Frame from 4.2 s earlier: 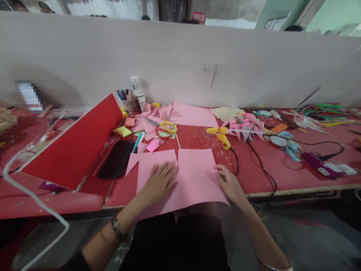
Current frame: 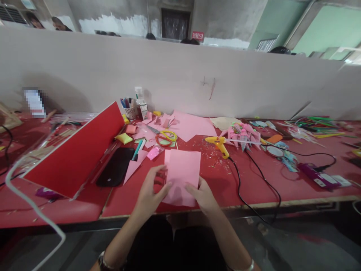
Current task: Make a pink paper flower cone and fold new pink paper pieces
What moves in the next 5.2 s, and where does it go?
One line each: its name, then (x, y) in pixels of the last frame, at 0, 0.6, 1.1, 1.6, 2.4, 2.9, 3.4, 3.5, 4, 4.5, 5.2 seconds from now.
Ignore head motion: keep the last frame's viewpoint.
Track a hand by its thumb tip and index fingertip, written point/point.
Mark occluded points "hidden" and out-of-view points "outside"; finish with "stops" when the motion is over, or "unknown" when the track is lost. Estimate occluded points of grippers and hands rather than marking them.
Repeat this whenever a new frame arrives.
pink paper half-sheet: (182, 177) (179, 178) (180, 181) (181, 183) (178, 185) (177, 192) (177, 195) (177, 196) (177, 194) (180, 202) (183, 210)
left hand: (171, 182)/(167, 169) (182, 189)/(180, 201) (180, 192)/(170, 210) (183, 195)/(175, 211) (181, 195)/(174, 215) (176, 187)/(178, 186) (174, 186)/(175, 189) (175, 186)/(177, 187) (174, 190)/(178, 190) (178, 198)/(181, 198) (181, 195)/(184, 194)
right hand: (181, 185)/(181, 176) (180, 187)/(184, 173) (186, 177)/(184, 177) (185, 180)/(183, 178) (189, 175)/(192, 188) (188, 178)/(191, 190) (189, 177)/(191, 189) (189, 178)/(190, 190) (187, 180)/(184, 178) (186, 174)/(187, 179) (185, 178)/(186, 181)

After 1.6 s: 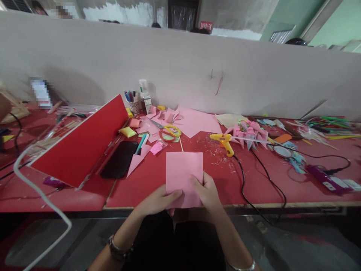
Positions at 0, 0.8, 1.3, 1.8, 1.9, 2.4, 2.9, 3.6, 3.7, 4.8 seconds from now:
pink paper half-sheet: (184, 179) (181, 181) (180, 188) (180, 191) (180, 192) (180, 189) (183, 198) (185, 206) (185, 201) (188, 169)
left hand: (186, 191)/(178, 206) (184, 191)/(177, 210) (179, 183)/(181, 182) (177, 182)/(178, 185) (178, 182)/(179, 183) (177, 186)/(181, 185) (181, 193)/(183, 194) (184, 192)/(187, 190) (181, 185)/(184, 190) (177, 188)/(180, 184)
right hand: (189, 176)/(186, 174) (193, 172)/(195, 185) (191, 174)/(194, 186) (193, 173)/(195, 185) (193, 174)/(193, 186) (190, 176)/(187, 175) (190, 170)/(191, 175) (189, 174)/(190, 177) (192, 172)/(192, 174) (212, 164)/(207, 162)

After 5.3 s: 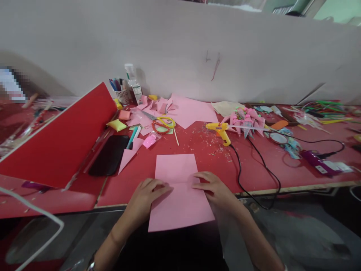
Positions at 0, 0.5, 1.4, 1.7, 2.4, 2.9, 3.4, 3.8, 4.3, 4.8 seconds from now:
pink paper half-sheet: (179, 190) (174, 175) (177, 173) (176, 173) (176, 173) (176, 173) (175, 170) (177, 180) (175, 174) (175, 171)
left hand: (160, 193)/(172, 188) (165, 188)/(161, 183) (162, 179)/(156, 170) (162, 180)/(158, 174) (156, 184)/(158, 179) (170, 183)/(174, 172) (176, 183)/(174, 166) (163, 190)/(169, 174) (162, 187)/(163, 188) (157, 181)/(154, 174)
right hand: (200, 191)/(189, 189) (195, 178)/(196, 185) (195, 173)/(200, 184) (195, 171)/(200, 184) (195, 171)/(200, 185) (194, 171)/(199, 184) (194, 172)/(196, 181) (195, 184)/(190, 187) (194, 176)/(197, 188) (192, 169)/(196, 176)

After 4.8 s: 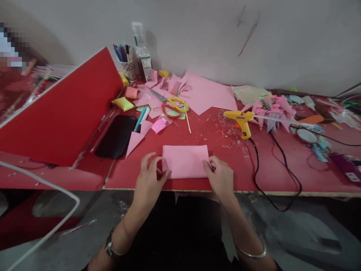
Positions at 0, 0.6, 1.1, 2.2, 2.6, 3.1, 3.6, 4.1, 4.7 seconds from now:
pink paper half-sheet: (186, 161) (185, 162) (185, 161) (183, 159) (180, 157) stops
left hand: (166, 169)/(163, 161) (166, 172)/(173, 169) (174, 177)/(174, 171) (163, 175)/(165, 177) (163, 165)/(157, 176) (159, 164)/(156, 172) (159, 163)/(155, 173) (158, 164)/(156, 171) (164, 168)/(180, 164)
right hand: (204, 161)/(208, 169) (201, 159)/(205, 165) (202, 161)/(209, 172) (203, 169)/(199, 173) (197, 161)/(203, 171) (197, 158)/(202, 168) stops

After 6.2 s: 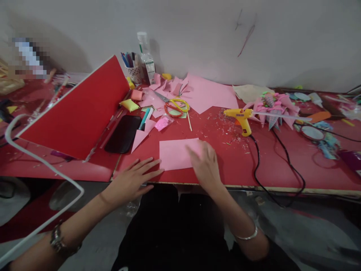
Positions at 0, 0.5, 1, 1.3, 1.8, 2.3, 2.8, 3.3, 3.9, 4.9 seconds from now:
pink paper half-sheet: (180, 154) (181, 154) (181, 154) (181, 154) (181, 148) (188, 168) (179, 170) (177, 177) (185, 165) (184, 150)
left hand: (151, 184)/(163, 171) (150, 181)/(163, 171) (148, 180)/(162, 170) (158, 180)/(164, 167) (171, 161)/(174, 158) (187, 151)/(172, 158) (167, 153)/(158, 162) (183, 153)/(178, 159) (144, 141)/(142, 146) (197, 175)/(190, 162)
right hand: (194, 158)/(186, 147) (185, 178)/(180, 169) (212, 174)/(206, 166) (202, 167)/(199, 158) (191, 156)/(190, 160) (196, 145)/(195, 150) (223, 138)/(217, 141) (186, 155)/(192, 164) (202, 147)/(209, 157) (185, 165)/(190, 147)

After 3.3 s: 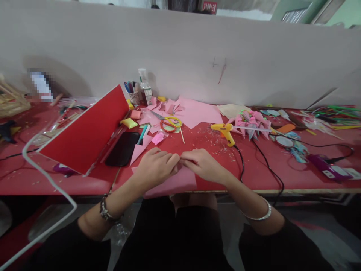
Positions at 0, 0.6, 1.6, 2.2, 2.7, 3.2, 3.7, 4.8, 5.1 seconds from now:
pink paper half-sheet: (172, 181) (179, 171) (177, 158) (177, 164) (178, 160) (185, 172) (185, 175) (185, 173) (186, 170)
left hand: (176, 160)/(172, 166) (143, 153)/(140, 158) (188, 179)/(182, 168) (184, 175)/(181, 169) (164, 149)/(166, 153) (159, 161)/(161, 151) (176, 163)/(178, 155) (179, 170)/(182, 159) (182, 172)/(183, 160)
right hand: (178, 161)/(184, 170) (191, 155)/(198, 163) (178, 168)/(181, 154) (176, 182)/(181, 157) (202, 146)/(197, 147) (199, 151)/(204, 157) (202, 161)/(201, 153) (207, 161)/(206, 153) (205, 164)/(211, 150)

